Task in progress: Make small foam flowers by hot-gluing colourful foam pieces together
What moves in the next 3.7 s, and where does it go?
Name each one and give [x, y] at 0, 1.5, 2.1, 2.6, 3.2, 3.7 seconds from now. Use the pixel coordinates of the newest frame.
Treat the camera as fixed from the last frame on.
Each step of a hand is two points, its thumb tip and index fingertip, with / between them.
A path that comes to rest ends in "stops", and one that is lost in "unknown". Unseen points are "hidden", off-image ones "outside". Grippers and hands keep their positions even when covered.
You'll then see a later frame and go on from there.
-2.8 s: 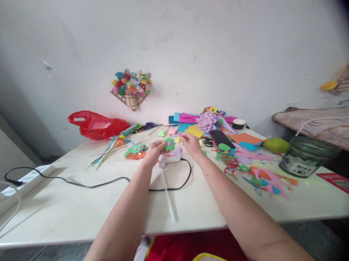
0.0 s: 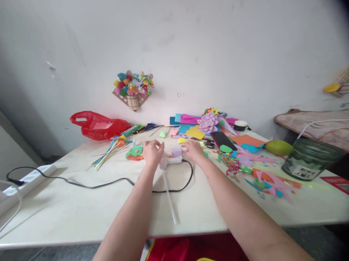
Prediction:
lilac foam flower piece: [177, 152] [177, 152] [180, 143] hidden hidden hidden
left hand: [162, 144]/[161, 147] [172, 165]/[175, 161] [172, 163]/[175, 160] [172, 162]/[175, 158] [171, 162]/[177, 158] [176, 160]/[180, 161]
right hand: [184, 150]/[181, 147] [177, 158]/[179, 152] [180, 142]/[180, 141] [182, 156]/[180, 151] [179, 151]/[179, 149] [180, 147]/[178, 146]

